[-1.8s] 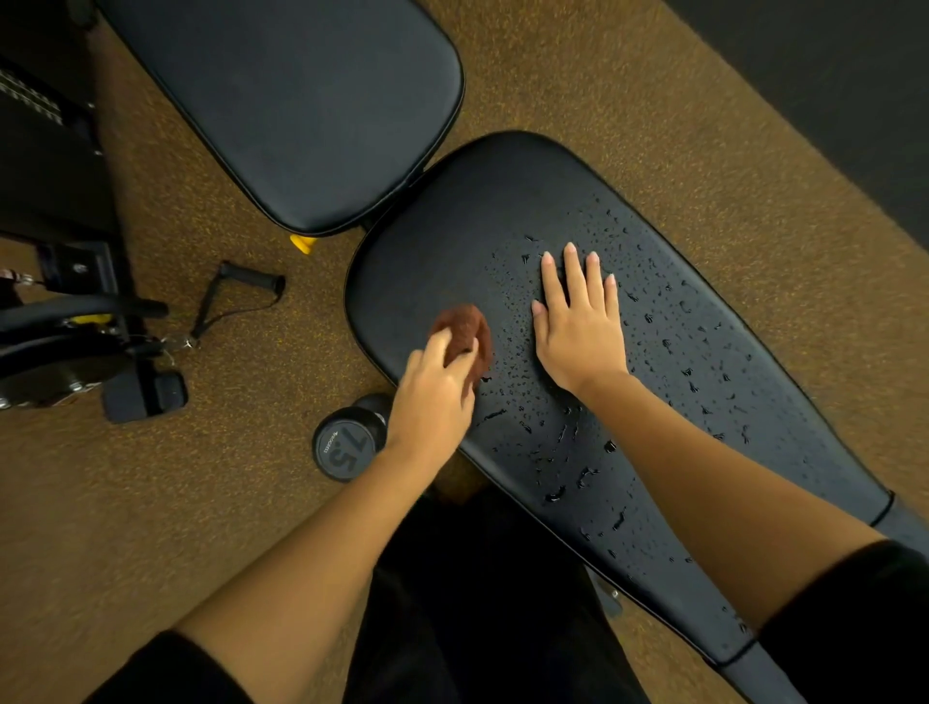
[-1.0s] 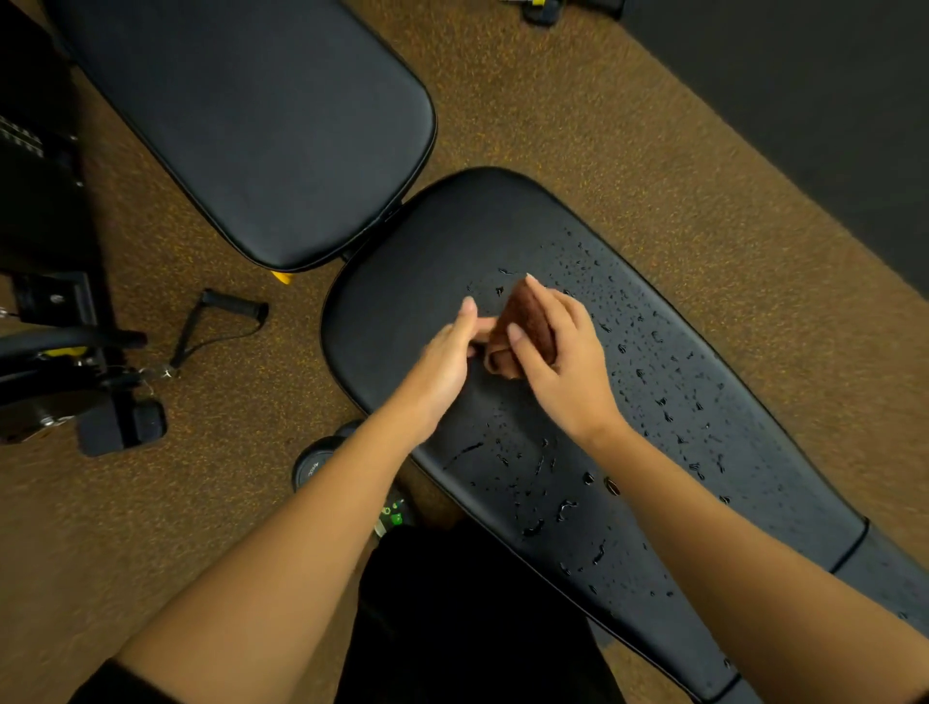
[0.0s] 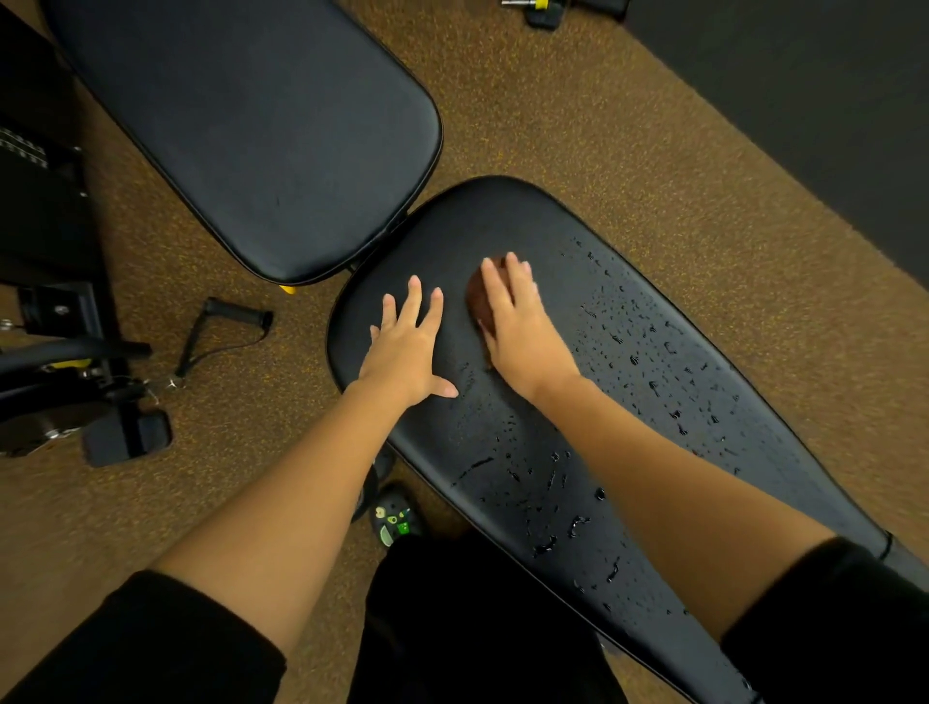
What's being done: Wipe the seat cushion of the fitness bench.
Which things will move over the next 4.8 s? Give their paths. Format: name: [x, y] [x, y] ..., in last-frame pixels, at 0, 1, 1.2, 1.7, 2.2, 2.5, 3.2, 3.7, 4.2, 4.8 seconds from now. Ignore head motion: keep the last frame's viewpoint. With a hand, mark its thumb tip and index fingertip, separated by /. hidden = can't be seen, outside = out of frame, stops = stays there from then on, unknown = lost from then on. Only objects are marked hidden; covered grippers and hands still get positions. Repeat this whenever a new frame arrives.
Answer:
brown cleaning cloth: [492, 299] [574, 256] [582, 267] [603, 287] [612, 314] [626, 305] [630, 334] [625, 339] [585, 380] [560, 424]
left hand: [455, 391]/[436, 285] [433, 410]/[436, 288] [433, 411]/[436, 289] [433, 409]/[436, 287] [475, 435]/[507, 310] [483, 443]/[518, 326] [484, 444]/[517, 327] [480, 437]/[491, 339] [502, 431]/[490, 370] [489, 428]/[487, 380]
right hand: [485, 319]/[494, 253] [583, 269]/[579, 206] [585, 283]/[593, 223] [598, 305]/[619, 246] [605, 333]/[633, 273] [622, 318]/[650, 258] [625, 352]/[650, 293] [620, 355]/[643, 293] [589, 407]/[593, 342] [561, 449]/[570, 388]

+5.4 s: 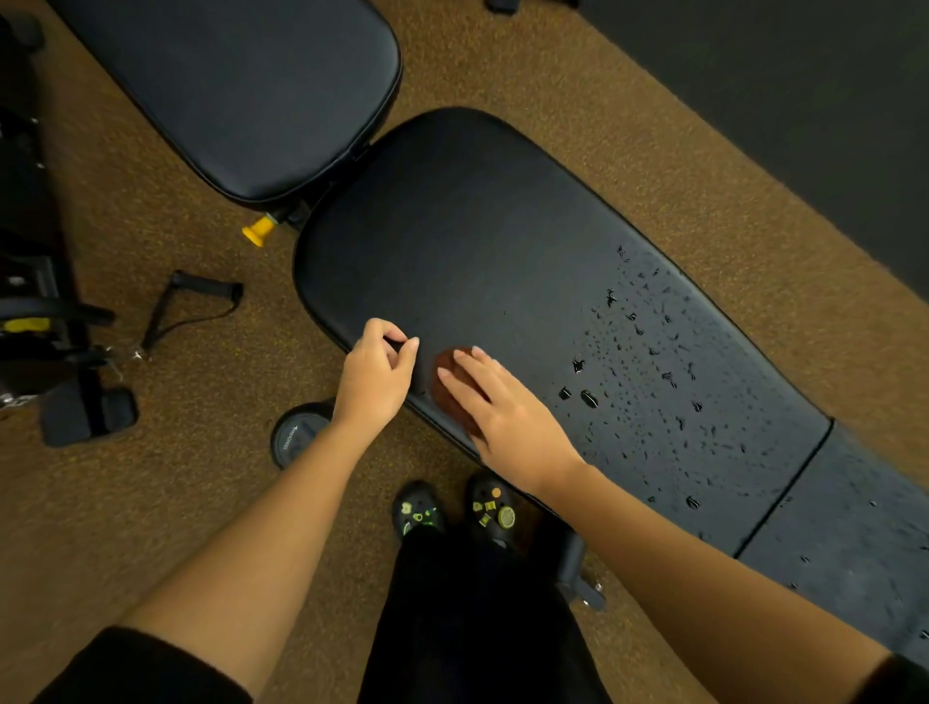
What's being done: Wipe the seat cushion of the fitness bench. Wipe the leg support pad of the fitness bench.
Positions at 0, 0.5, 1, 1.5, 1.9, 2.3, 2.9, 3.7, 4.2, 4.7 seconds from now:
brown cleaning cloth: [456, 386] [443, 405] [450, 407] [431, 403] [509, 433] [559, 364] [628, 283] [638, 296] [650, 298] [659, 301]
left hand: [413, 335]/[401, 336] [414, 340]/[402, 335] [413, 357]/[407, 313] [397, 353]/[409, 308] [429, 335]/[409, 291] [597, 348]/[565, 306] [645, 309]/[655, 256] [634, 320]/[662, 279] [649, 322]/[678, 277] [656, 330]/[692, 295]
right hand: [476, 436]/[451, 370] [469, 453]/[440, 389] [468, 442]/[441, 384] [441, 426]/[413, 368] [501, 434]/[497, 391] [623, 335]/[535, 330] [699, 341]/[729, 307] [702, 343]/[722, 316] stops

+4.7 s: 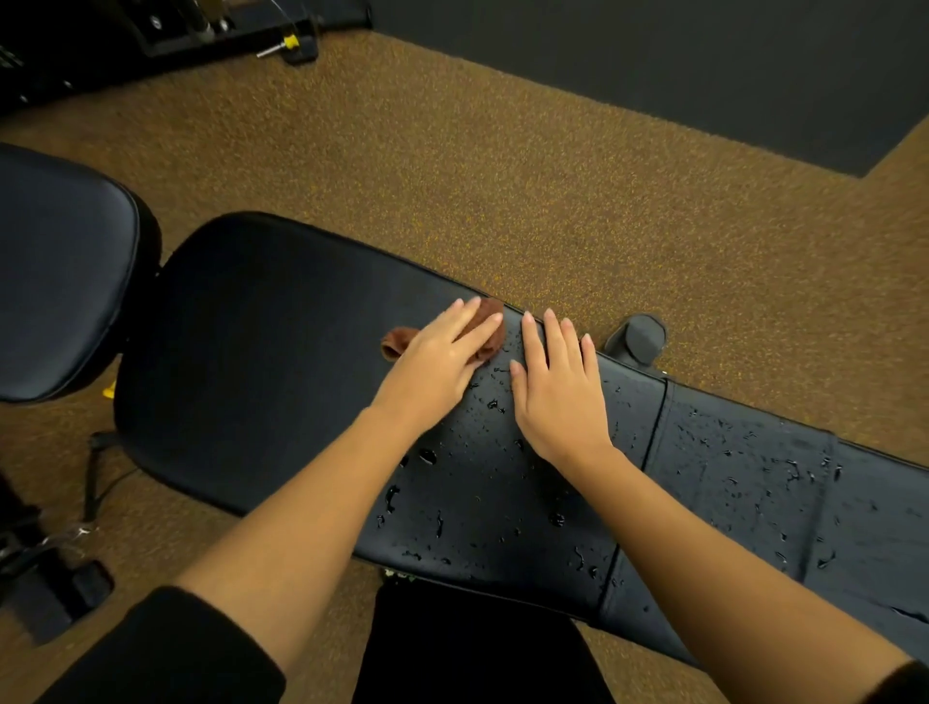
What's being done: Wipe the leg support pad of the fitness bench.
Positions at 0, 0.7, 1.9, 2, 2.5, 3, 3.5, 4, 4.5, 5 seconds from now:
brown cleaning cloth: [462, 332] [469, 349] [461, 392] [450, 401] [433, 411] [445, 387] [442, 419] [372, 427] [440, 494] [466, 504]
left hand: [471, 360]/[490, 314] [467, 370]/[491, 321] [466, 413]/[481, 360] [454, 418]/[465, 366] [445, 428]/[448, 373] [457, 403]/[454, 349] [451, 428]/[458, 375] [386, 437]/[381, 385] [457, 508]/[459, 454] [415, 484]/[453, 490]
right hand: [520, 360]/[535, 322] [525, 359]/[538, 320] [523, 362]/[536, 321] [523, 361]/[534, 318] [523, 362]/[536, 318] [521, 360]/[532, 315] [519, 361]/[533, 312] [519, 362]/[537, 313] [510, 426]/[534, 380] [445, 499]/[463, 442]

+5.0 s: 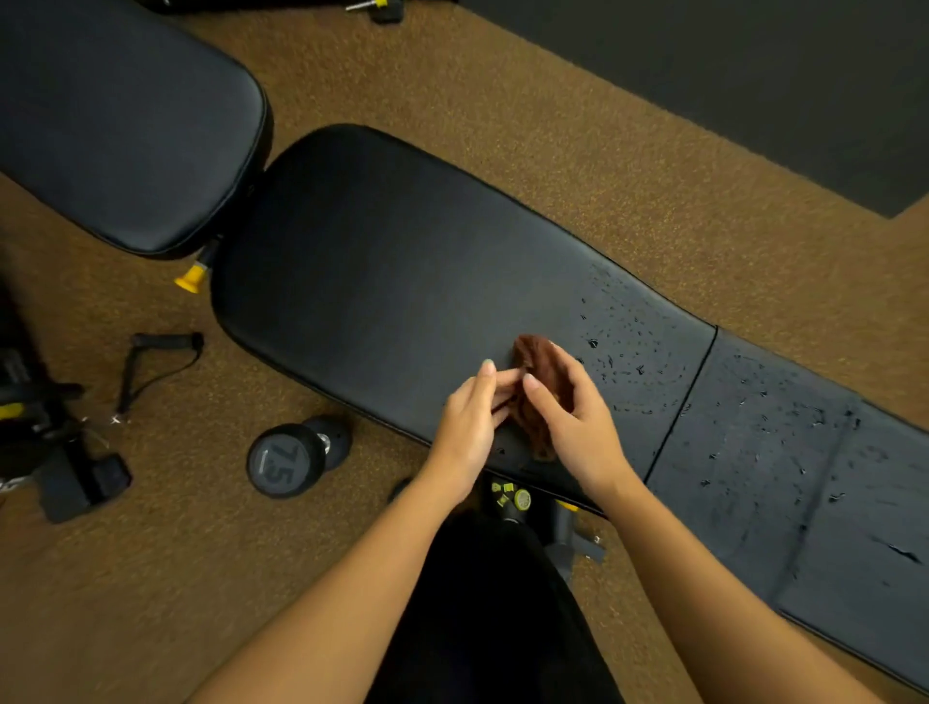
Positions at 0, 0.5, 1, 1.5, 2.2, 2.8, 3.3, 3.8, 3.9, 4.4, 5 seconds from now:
brown cleaning cloth: [539, 389] [532, 358] [500, 362] [462, 397] [480, 447] [514, 444] [510, 453] [530, 442] [543, 454] [563, 425] [590, 441]
left hand: [499, 363]/[529, 375] [400, 384]/[418, 329] [434, 375]/[424, 333] [412, 377]/[391, 326] [412, 377]/[391, 326] [413, 376]/[393, 326] [412, 378]/[390, 326] [419, 370]/[396, 323] [436, 370]/[414, 320] [521, 407]/[518, 327] [524, 410]/[520, 328]
right hand: [523, 379]/[540, 340] [527, 381]/[514, 338] [500, 390]/[484, 344] [466, 436]/[438, 387] [498, 491]/[450, 457] [537, 472]/[488, 444] [535, 490]/[482, 450] [543, 477]/[503, 436] [556, 487]/[516, 449] [565, 456]/[544, 408] [597, 472]/[570, 425]

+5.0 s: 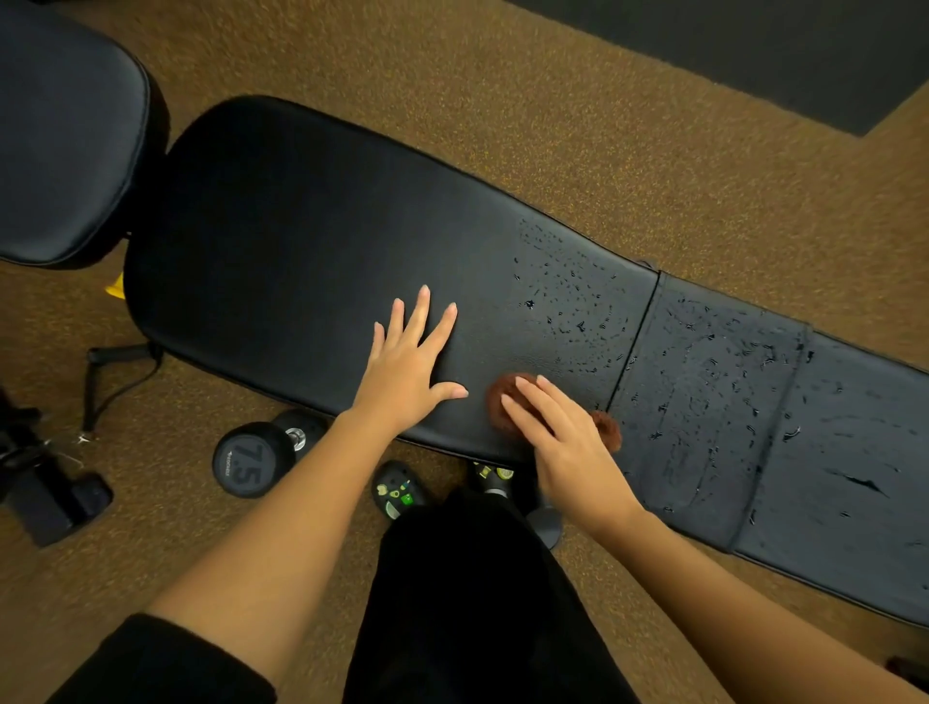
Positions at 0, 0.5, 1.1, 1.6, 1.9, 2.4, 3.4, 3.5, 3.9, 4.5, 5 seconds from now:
brown cleaning cloth: [534, 408] [524, 344] [532, 326] [519, 318] [574, 265] [551, 225] [582, 254] [585, 253] [603, 278] [623, 286] [567, 295]
left hand: [466, 384]/[451, 298] [467, 384]/[452, 296] [467, 383]/[451, 297] [468, 382]/[450, 294] [491, 343]/[458, 255] [502, 321]/[470, 218] [501, 320]/[469, 221] [501, 320]/[468, 221] [542, 359]/[539, 249] [538, 364]/[540, 252] [501, 374]/[491, 251]
right hand: [544, 439]/[512, 394] [535, 374]/[507, 330] [544, 361]/[518, 311] [531, 347]/[496, 302] [584, 286]/[575, 230] [543, 233]/[542, 189] [582, 287]/[579, 233] [583, 280]/[583, 224] [597, 315]/[606, 262] [617, 315]/[633, 264] [569, 327]/[565, 264]

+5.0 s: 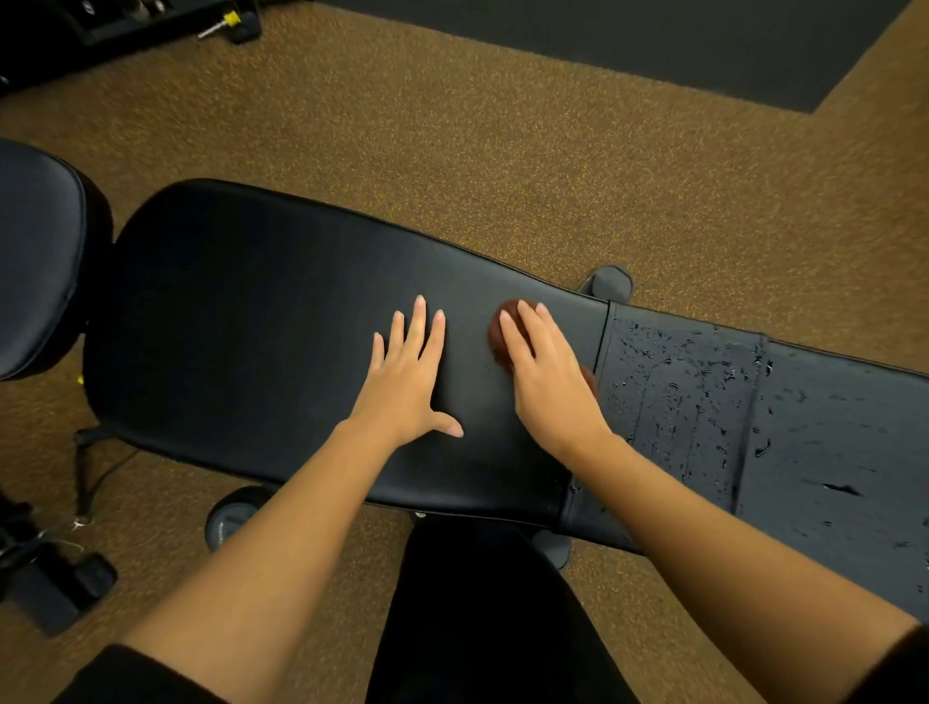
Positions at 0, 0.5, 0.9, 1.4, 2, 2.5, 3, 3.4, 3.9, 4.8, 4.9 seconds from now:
brown cleaning cloth: [520, 340] [505, 373] [547, 386] [539, 446] [670, 387] [654, 345] [659, 353] [647, 378] [668, 379] [722, 376] [729, 372]
left hand: [465, 427]/[438, 307] [466, 429]/[439, 311] [465, 428]/[436, 314] [476, 424]/[462, 321] [522, 404]/[523, 313] [560, 451]/[585, 327] stops
right hand: [527, 370]/[513, 310] [519, 404]/[501, 352] [546, 433]/[545, 365] [525, 509]/[527, 430] [684, 375]/[699, 333] [643, 362]/[645, 316] [661, 384]/[652, 331] [651, 413]/[634, 359] [668, 413]/[657, 357] [714, 409]/[716, 355] [728, 408]/[727, 353]

